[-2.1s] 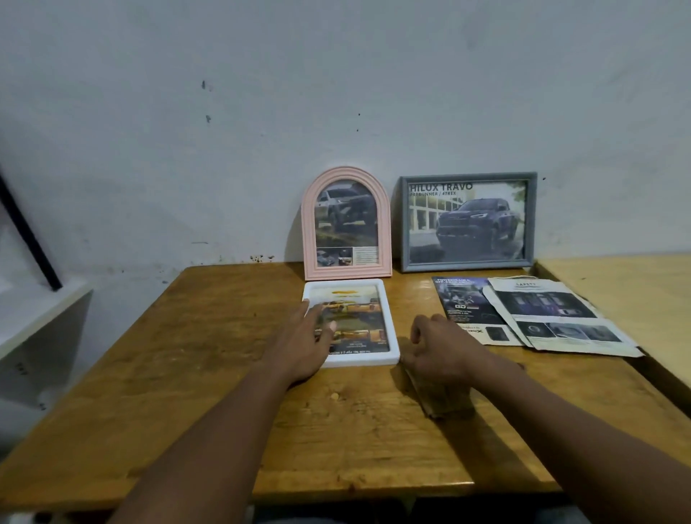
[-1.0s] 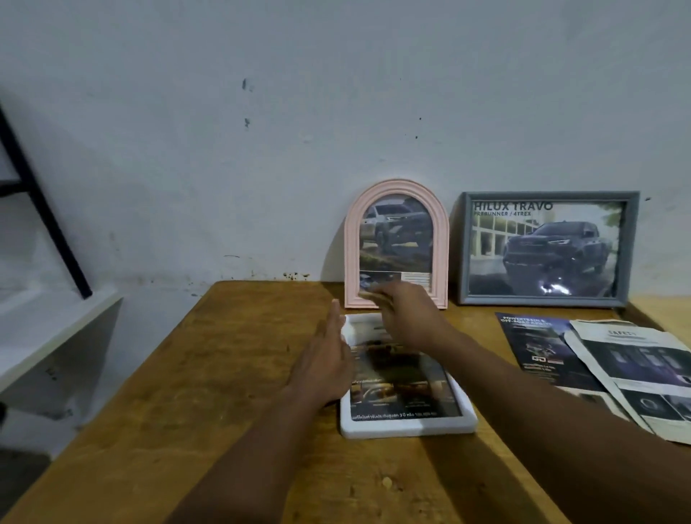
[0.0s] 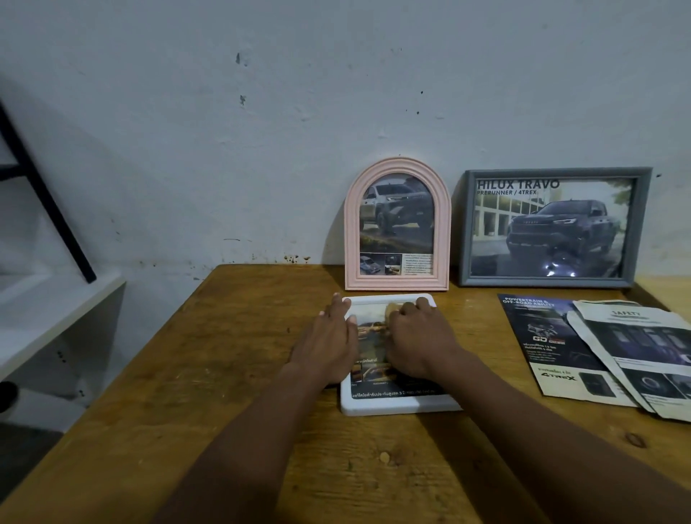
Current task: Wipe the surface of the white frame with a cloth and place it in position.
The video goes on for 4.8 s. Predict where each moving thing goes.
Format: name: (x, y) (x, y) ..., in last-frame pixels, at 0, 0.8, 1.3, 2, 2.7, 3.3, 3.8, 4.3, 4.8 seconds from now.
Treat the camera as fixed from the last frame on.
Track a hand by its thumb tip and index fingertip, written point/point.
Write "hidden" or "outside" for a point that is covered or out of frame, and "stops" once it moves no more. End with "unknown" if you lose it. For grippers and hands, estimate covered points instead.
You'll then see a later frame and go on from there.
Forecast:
brown cloth: (393, 314) (384, 338) (388, 355) (423, 371) (458, 380) (424, 286) (430, 318) (459, 381) (380, 408)
left hand: (356, 318)/(348, 294) (353, 316)/(346, 298) (355, 315)/(347, 298) (354, 316)/(348, 299) (365, 317)/(354, 293) (397, 349)/(390, 317) (395, 341)/(390, 318) (394, 336)/(389, 320) (375, 318)/(366, 298)
right hand: (381, 336)/(396, 325) (392, 356)/(374, 339) (402, 370)/(381, 352) (388, 406)/(395, 390) (466, 374)/(447, 368) (421, 288)/(421, 286) (428, 321)/(432, 290) (460, 398)/(457, 355) (388, 409)/(372, 383)

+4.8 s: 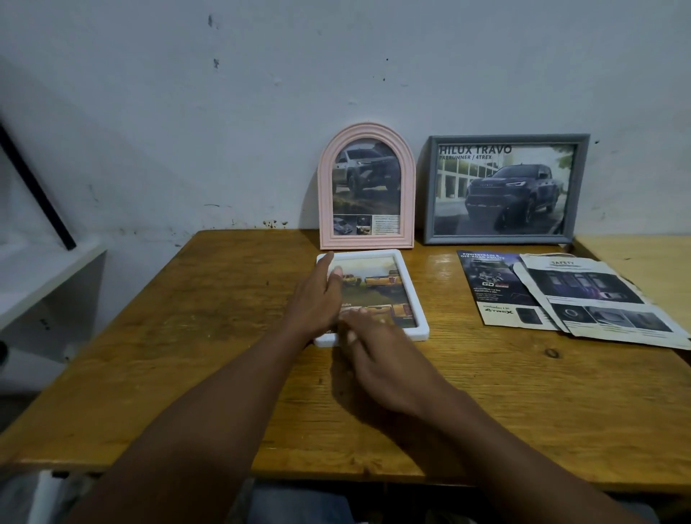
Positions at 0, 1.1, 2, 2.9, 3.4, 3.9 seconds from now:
brown cloth: (344, 333) (336, 322) hidden (366, 263) (392, 253) (453, 299)
left hand: (343, 265)/(337, 252) (325, 326)/(327, 291) (354, 264)/(335, 243) (340, 288)/(329, 265) (341, 286)/(330, 267) (342, 278)/(325, 261)
right hand: (351, 332)/(338, 315) (394, 290)/(394, 277) (393, 292)/(396, 269) (363, 280)/(362, 253) (400, 268)/(398, 259) (462, 294)/(455, 295)

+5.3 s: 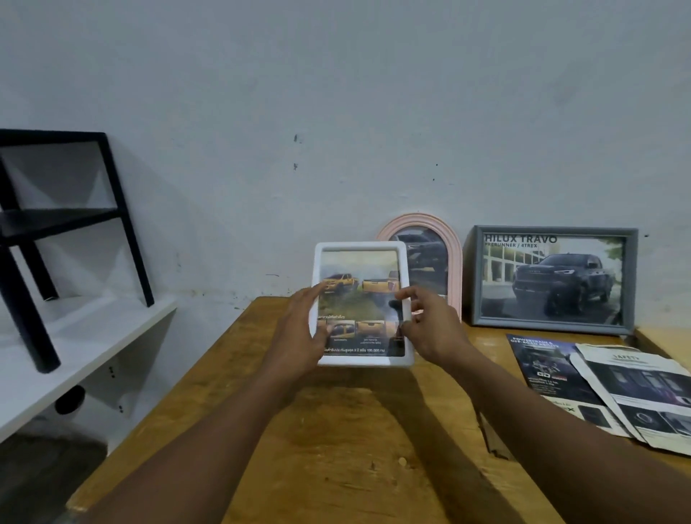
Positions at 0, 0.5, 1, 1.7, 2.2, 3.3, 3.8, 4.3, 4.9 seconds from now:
white picture frame: (361, 304) (326, 277) stops
brown cloth: (496, 434) (496, 434) (496, 434) (496, 434) (496, 434) (593, 428) outside outside outside
white brochure page: (645, 392) (645, 392) (645, 392) (645, 392) (645, 392) (645, 392) (645, 392) (684, 405) (614, 393)
left hand: (331, 323)/(324, 283) (301, 300)/(296, 259) (304, 297)/(298, 262) (331, 307)/(323, 264) (434, 330)/(430, 284) (521, 406)/(516, 363) (606, 452)/(603, 405) (580, 419)/(571, 391) (541, 427)/(532, 396)
right hand: (397, 325)/(394, 296) (359, 299)/(344, 268) (353, 296)/(341, 270) (365, 303)/(361, 278) (466, 324)/(458, 291) (598, 413)/(585, 413) outside (658, 431)/(660, 413) (593, 429)/(594, 405)

